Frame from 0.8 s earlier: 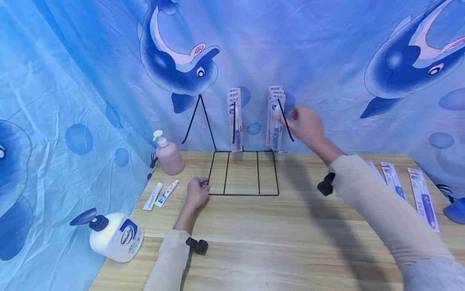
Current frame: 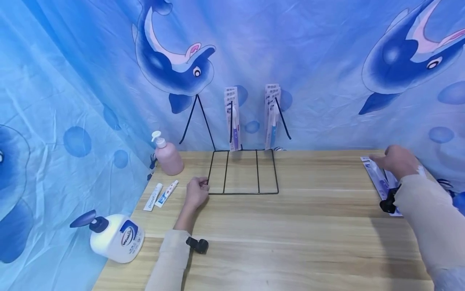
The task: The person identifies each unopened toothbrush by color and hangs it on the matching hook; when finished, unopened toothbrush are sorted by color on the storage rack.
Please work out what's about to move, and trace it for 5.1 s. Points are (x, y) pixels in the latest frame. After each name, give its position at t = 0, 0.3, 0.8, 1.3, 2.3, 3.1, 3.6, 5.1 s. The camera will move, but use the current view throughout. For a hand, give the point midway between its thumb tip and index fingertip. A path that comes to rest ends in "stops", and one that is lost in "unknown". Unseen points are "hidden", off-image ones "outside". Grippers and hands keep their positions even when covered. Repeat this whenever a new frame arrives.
packaged purple toothbrush: (379, 183) (379, 183) (376, 182) (380, 165) (324, 144) (251, 163) (243, 148) (235, 127)
right hand: (379, 160) (376, 171) (377, 174) (373, 145) (315, 127) (241, 156) (236, 140) (247, 132)

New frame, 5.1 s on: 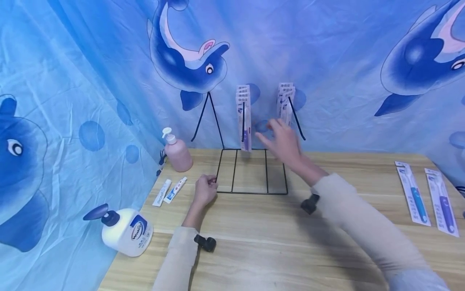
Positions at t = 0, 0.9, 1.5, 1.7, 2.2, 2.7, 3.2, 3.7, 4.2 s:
packaged blue toothbrush: (413, 192) (413, 192) (411, 187) (411, 187) (418, 178) (394, 151) (353, 149) (327, 162) (306, 153)
right hand: (259, 131) (421, 162) (412, 180) (414, 177) (414, 163) (387, 130) (347, 132) (319, 151) (302, 143)

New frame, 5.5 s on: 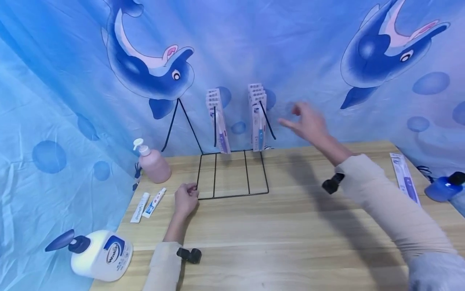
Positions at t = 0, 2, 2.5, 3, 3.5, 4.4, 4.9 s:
packaged purple toothbrush: (405, 180) (402, 168) (384, 147) (347, 145) (307, 155) (225, 172) (213, 155)
right hand: (284, 116) (405, 152) (377, 126) (338, 124) (299, 139) (223, 163) (217, 148)

